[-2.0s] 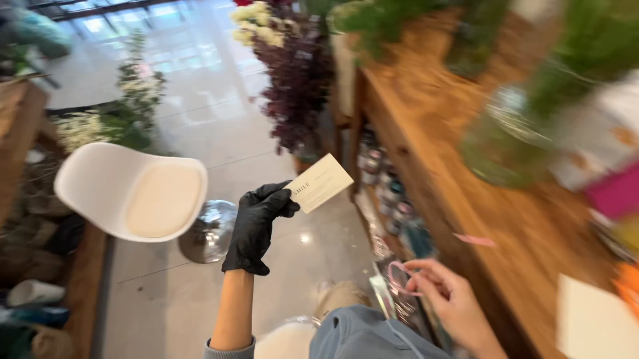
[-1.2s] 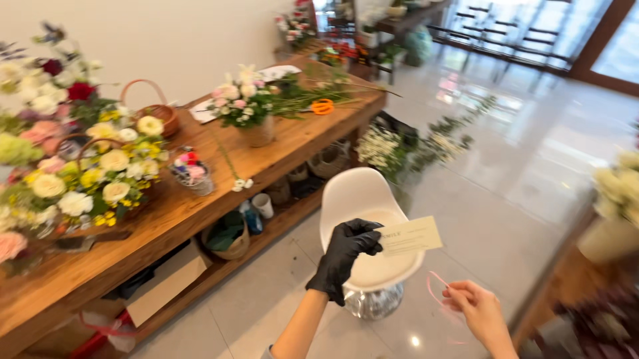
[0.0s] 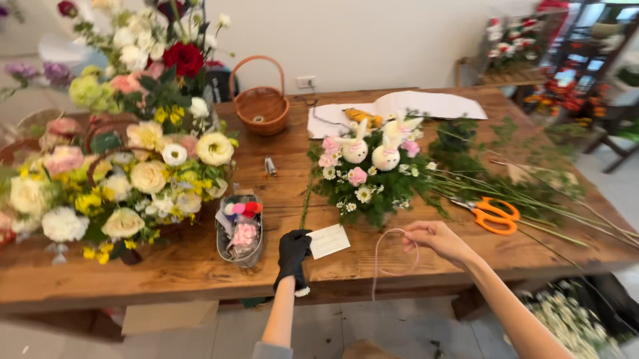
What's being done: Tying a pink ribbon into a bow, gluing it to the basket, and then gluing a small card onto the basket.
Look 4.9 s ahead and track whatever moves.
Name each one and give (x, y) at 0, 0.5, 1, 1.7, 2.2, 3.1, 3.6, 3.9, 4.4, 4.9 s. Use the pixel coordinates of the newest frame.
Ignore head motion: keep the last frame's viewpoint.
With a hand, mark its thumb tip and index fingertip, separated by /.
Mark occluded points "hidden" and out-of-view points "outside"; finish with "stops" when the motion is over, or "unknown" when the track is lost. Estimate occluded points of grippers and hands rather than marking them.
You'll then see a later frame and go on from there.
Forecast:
small cream business card: (327, 241) (339, 248) stops
thin pink ribbon: (387, 237) (419, 252) (436, 261) (437, 263) (476, 271) (515, 282) (513, 305) (503, 276) (504, 287) (518, 291)
left hand: (313, 236)/(311, 231) (395, 267)/(403, 270) (427, 265)/(423, 264) (412, 259)/(424, 260) (477, 269)/(479, 259) (511, 281)/(510, 281) (494, 267)/(487, 263) (488, 254)/(486, 261) (485, 249)/(478, 237) (517, 281)/(511, 283)
right hand: (408, 235)/(401, 233) (434, 239)/(425, 237) (449, 263)/(425, 258) (462, 254)/(458, 264) (505, 264)/(500, 261) (515, 279)/(502, 265) (502, 287)/(503, 280) (506, 277)/(510, 281) (499, 273)/(503, 274) (500, 265)/(504, 268)

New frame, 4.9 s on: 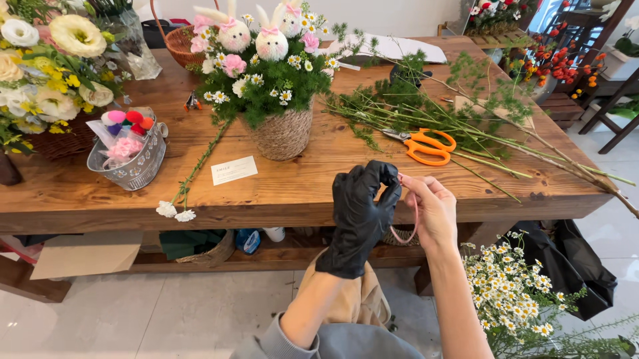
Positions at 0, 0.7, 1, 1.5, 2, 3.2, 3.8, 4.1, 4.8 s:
thin pink ribbon: (411, 199) (391, 196) (394, 187) (375, 199) (388, 233) (369, 206) (374, 199) (373, 201) (327, 247)
left hand: (393, 172)/(386, 174) (385, 180)/(374, 166) (366, 179)/(358, 160) (371, 190)/(359, 165) (386, 192)/(384, 176) (369, 184)/(359, 168) (362, 179)/(352, 171) (359, 179)/(352, 173) (316, 239)/(315, 229)
right hand: (404, 179)/(411, 183) (394, 188)/(396, 187) (404, 182)/(406, 182) (403, 182)/(386, 179) (385, 197)/(380, 195) (375, 203)/(378, 200) (375, 193)/(372, 180) (363, 202)/(364, 194) (325, 253)/(323, 243)

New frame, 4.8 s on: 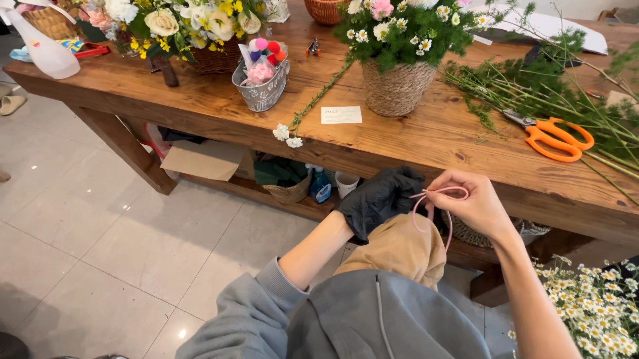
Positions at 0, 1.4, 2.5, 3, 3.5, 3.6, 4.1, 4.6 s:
thin pink ribbon: (429, 195) (449, 178) (468, 160) (462, 164) (463, 151) (464, 152) (467, 159) (470, 171)
left hand: (420, 185)/(421, 177) (420, 153)/(420, 137) (439, 139)/(445, 128) (442, 146)/(441, 132) (432, 136)/(434, 124) (434, 138)/(436, 125) (442, 145)/(436, 131) (442, 156)/(437, 147)
right hand: (426, 200)/(426, 191) (441, 181)/(441, 186) (511, 160)/(505, 163) (471, 160)/(482, 171) (477, 148)/(480, 167) (481, 148)/(485, 167) (486, 153)/(497, 174) (495, 167)/(521, 179)

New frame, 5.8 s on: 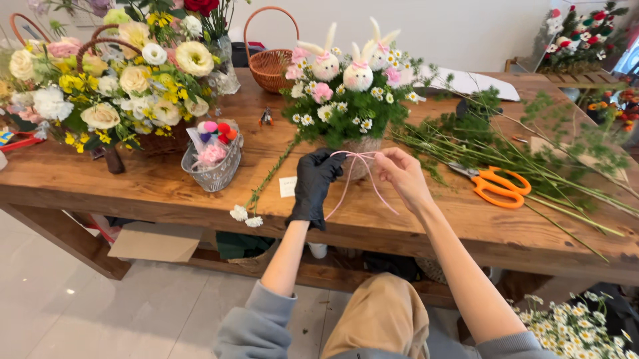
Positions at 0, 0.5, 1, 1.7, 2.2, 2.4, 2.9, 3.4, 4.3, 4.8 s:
thin pink ribbon: (357, 157) (358, 146) (358, 150) (402, 209) (407, 229) (411, 232) (416, 246) (421, 247) (430, 270) (438, 266)
left hand: (344, 154)/(342, 157) (338, 147)/(337, 150) (322, 165)/(316, 153) (383, 198)/(374, 176) (393, 220)/(391, 201) (395, 229)/(396, 213) (376, 222)/(372, 209) (425, 255)/(425, 236) (431, 264)/(436, 236) (440, 259)/(439, 238)
right hand: (377, 158)/(376, 156) (363, 149)/(368, 145) (362, 150)/(366, 146) (399, 214)/(397, 217) (428, 222)/(425, 229) (444, 219)/(443, 238) (442, 242)/(454, 257) (433, 232)/(428, 244) (430, 261)/(438, 275) (445, 247)/(456, 266)

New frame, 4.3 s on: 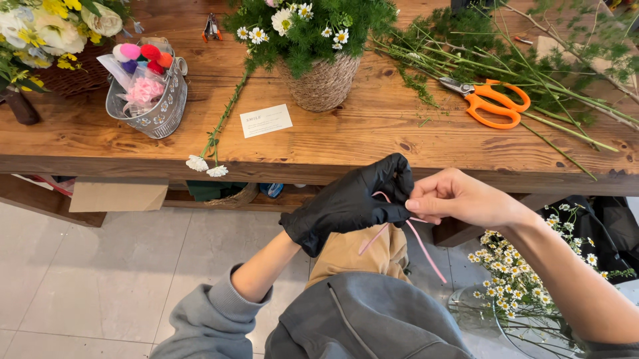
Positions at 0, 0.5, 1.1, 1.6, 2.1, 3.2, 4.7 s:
thin pink ribbon: (406, 218) (416, 213) (421, 194) (422, 192) (427, 165) (405, 186) (421, 189)
left hand: (408, 214)/(414, 182) (419, 208)/(418, 185) (421, 191)/(410, 157) (423, 197)/(427, 180) (400, 163)/(384, 119) (403, 195)/(403, 177) (416, 189)/(418, 177)
right hand: (407, 207)/(415, 220) (424, 189)/(435, 209) (451, 169)/(446, 184) (432, 164)/(423, 168) (459, 142)/(452, 145) (436, 181)/(436, 197) (419, 170)/(417, 181)

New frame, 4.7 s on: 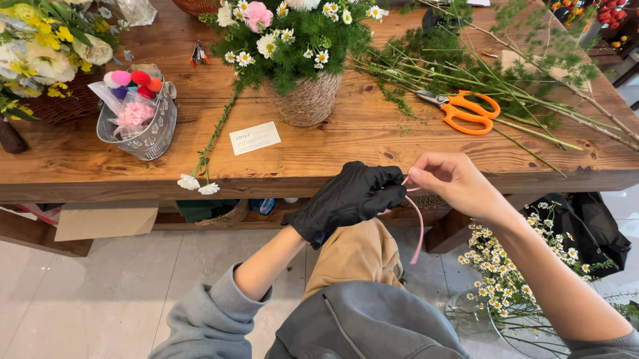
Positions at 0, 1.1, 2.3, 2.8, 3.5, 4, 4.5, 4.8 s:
thin pink ribbon: (406, 192) (417, 151) (420, 171) (423, 142) (422, 160) (416, 183) (413, 107) (404, 139)
left hand: (402, 193)/(403, 181) (414, 151)/(422, 148) (423, 165)/(432, 148) (414, 130)/(417, 134) (425, 162)/(423, 154) (420, 187)/(406, 194) (423, 126)/(423, 127) (413, 104)/(413, 111)
right hand: (403, 175)/(402, 186) (420, 145)/(418, 158) (427, 145)/(450, 166) (454, 124)/(440, 131) (429, 134)/(423, 151) (420, 166)/(437, 185) (411, 119)/(400, 112) (409, 130)/(398, 138)

